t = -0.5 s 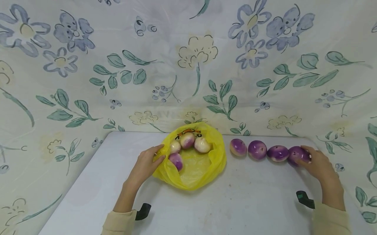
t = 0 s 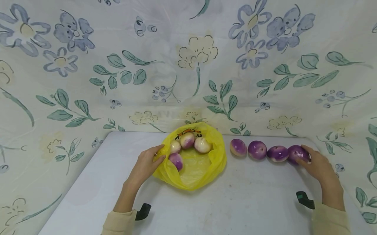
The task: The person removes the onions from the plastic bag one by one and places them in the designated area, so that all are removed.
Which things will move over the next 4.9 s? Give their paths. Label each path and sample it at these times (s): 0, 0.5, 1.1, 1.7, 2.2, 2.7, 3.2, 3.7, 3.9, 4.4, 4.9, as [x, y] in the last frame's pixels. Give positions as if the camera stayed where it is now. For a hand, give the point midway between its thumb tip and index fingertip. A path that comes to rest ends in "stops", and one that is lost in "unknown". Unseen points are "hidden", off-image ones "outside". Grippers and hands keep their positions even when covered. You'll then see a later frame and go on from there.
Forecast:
right hand: [287, 151] [289, 152] [290, 150] [276, 143] [260, 145] [247, 149] [238, 152] [231, 154] [225, 155] [209, 154] [194, 154]

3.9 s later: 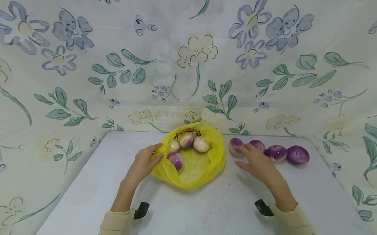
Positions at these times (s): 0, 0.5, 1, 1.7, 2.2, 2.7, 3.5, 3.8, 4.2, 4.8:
right hand: [224, 154] [209, 153] [193, 153] [179, 153] [172, 155] [167, 160] [164, 160] [163, 161] [164, 161] [167, 161]

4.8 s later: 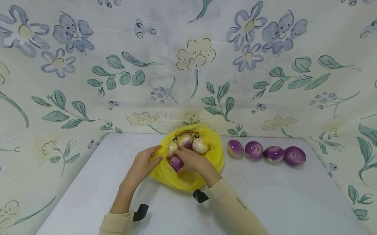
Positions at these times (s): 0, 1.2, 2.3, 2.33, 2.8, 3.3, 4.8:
round purple onion: [176, 163] [185, 162] [202, 157] [203, 157] [213, 156] [224, 159] [237, 165]
right hand: [166, 163] [175, 160] [192, 157] [193, 156] [202, 157] [213, 158] [226, 163]

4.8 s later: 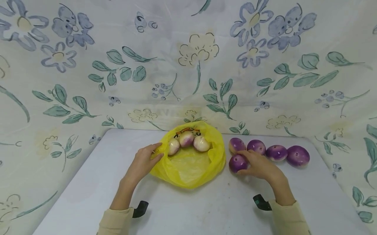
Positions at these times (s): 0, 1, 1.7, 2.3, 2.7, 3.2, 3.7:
right hand: [227, 162] [230, 161] [230, 159] [230, 153] [225, 151] [215, 147] [204, 145]

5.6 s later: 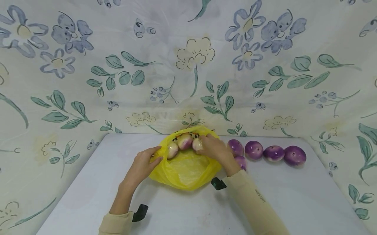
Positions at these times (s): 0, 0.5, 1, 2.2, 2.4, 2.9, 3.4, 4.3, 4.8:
white and purple onion: [198, 146] [197, 146] [197, 145] [196, 147] [197, 147] [197, 148] [197, 148] [203, 147] [215, 145]
right hand: [188, 145] [187, 144] [188, 144] [186, 147] [186, 147] [186, 147] [185, 147] [192, 145] [203, 144]

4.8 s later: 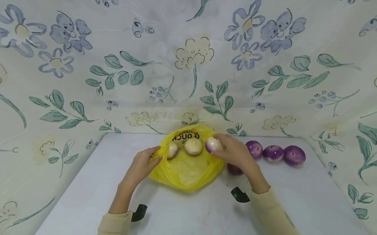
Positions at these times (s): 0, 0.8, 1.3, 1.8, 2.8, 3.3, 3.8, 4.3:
white and purple onion: [214, 146] [230, 149] [240, 151] [245, 151] [257, 159] [256, 163] [257, 166] [256, 166]
right hand: [202, 144] [219, 149] [228, 150] [234, 151] [244, 157] [243, 161] stops

